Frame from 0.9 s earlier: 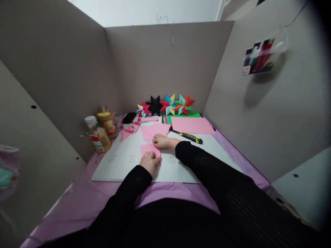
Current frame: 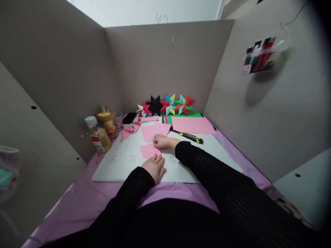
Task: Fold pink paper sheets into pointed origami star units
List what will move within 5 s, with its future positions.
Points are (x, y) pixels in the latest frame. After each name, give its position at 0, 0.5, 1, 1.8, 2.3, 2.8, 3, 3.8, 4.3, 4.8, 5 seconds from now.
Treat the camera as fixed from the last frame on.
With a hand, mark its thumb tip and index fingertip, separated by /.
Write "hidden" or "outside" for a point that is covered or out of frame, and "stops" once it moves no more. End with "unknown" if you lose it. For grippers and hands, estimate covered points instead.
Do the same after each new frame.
left hand: (165, 169)/(164, 159) (164, 168)/(162, 158) (165, 167)/(162, 159) (154, 164)/(163, 158) (156, 164)/(162, 158) stops
right hand: (155, 145)/(156, 146) (155, 145)/(156, 146) (155, 145)/(155, 147) (167, 159)/(160, 161) (167, 161)/(160, 165) (167, 163)/(160, 164) (167, 164)/(160, 166) (166, 164)/(160, 166) (159, 148)/(155, 144) (157, 147)/(157, 148) (156, 147)/(156, 148)

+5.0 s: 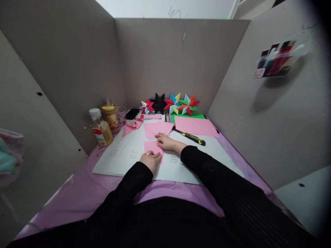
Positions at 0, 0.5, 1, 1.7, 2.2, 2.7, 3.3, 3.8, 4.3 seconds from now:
right hand: (158, 144)/(158, 145) (157, 144)/(157, 145) (161, 142)/(157, 141) (168, 163)/(162, 166) (169, 161)/(161, 161) (169, 154)/(163, 154) (170, 143)/(166, 142) (166, 151)/(158, 150) (163, 148)/(156, 146)

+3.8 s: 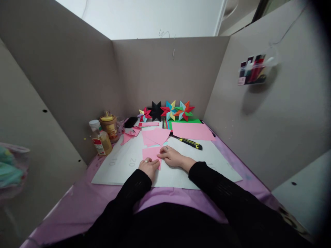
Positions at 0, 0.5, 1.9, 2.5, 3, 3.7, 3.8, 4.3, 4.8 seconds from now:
left hand: (154, 170)/(161, 163) (157, 169)/(162, 166) (160, 163)/(160, 163) (159, 162)/(161, 161) (159, 163)/(160, 160) (160, 164)/(160, 159) (160, 164)/(160, 159) (159, 163)/(160, 160) (142, 158)/(141, 147)
right hand: (164, 157)/(156, 157) (162, 155)/(155, 153) (157, 151)/(156, 151) (156, 151)/(156, 152) (156, 150)/(155, 151) (167, 155)/(161, 155) (168, 150)/(162, 150) (164, 159)/(158, 157) (168, 163)/(159, 164)

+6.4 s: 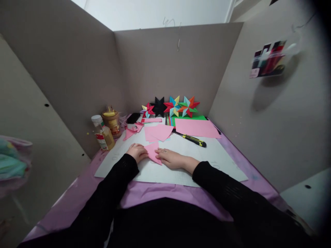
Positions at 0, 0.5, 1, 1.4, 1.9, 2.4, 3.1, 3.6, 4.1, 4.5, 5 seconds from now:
left hand: (148, 155)/(148, 154) (149, 155)/(148, 153) (153, 151)/(150, 151) stops
right hand: (162, 161)/(155, 158) (167, 163)/(158, 166) (166, 163)/(155, 162) (167, 162)/(156, 156) (166, 162)/(156, 161) (165, 163)/(158, 165) (162, 159)/(154, 158) (163, 161)/(155, 160) (165, 163)/(157, 164) (168, 162)/(161, 164) (167, 164)/(158, 166)

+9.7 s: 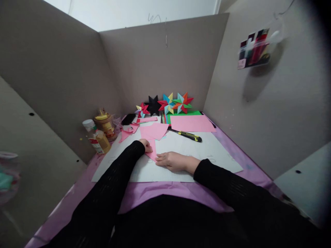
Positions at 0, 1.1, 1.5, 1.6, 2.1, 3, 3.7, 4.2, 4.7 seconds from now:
left hand: (152, 152)/(148, 151) (152, 152)/(148, 151) (151, 151)/(146, 150) (149, 150)/(146, 149) (147, 149)/(143, 146) (155, 166)/(154, 154) (156, 166)/(154, 155) (141, 151)/(142, 145) (151, 162)/(153, 156)

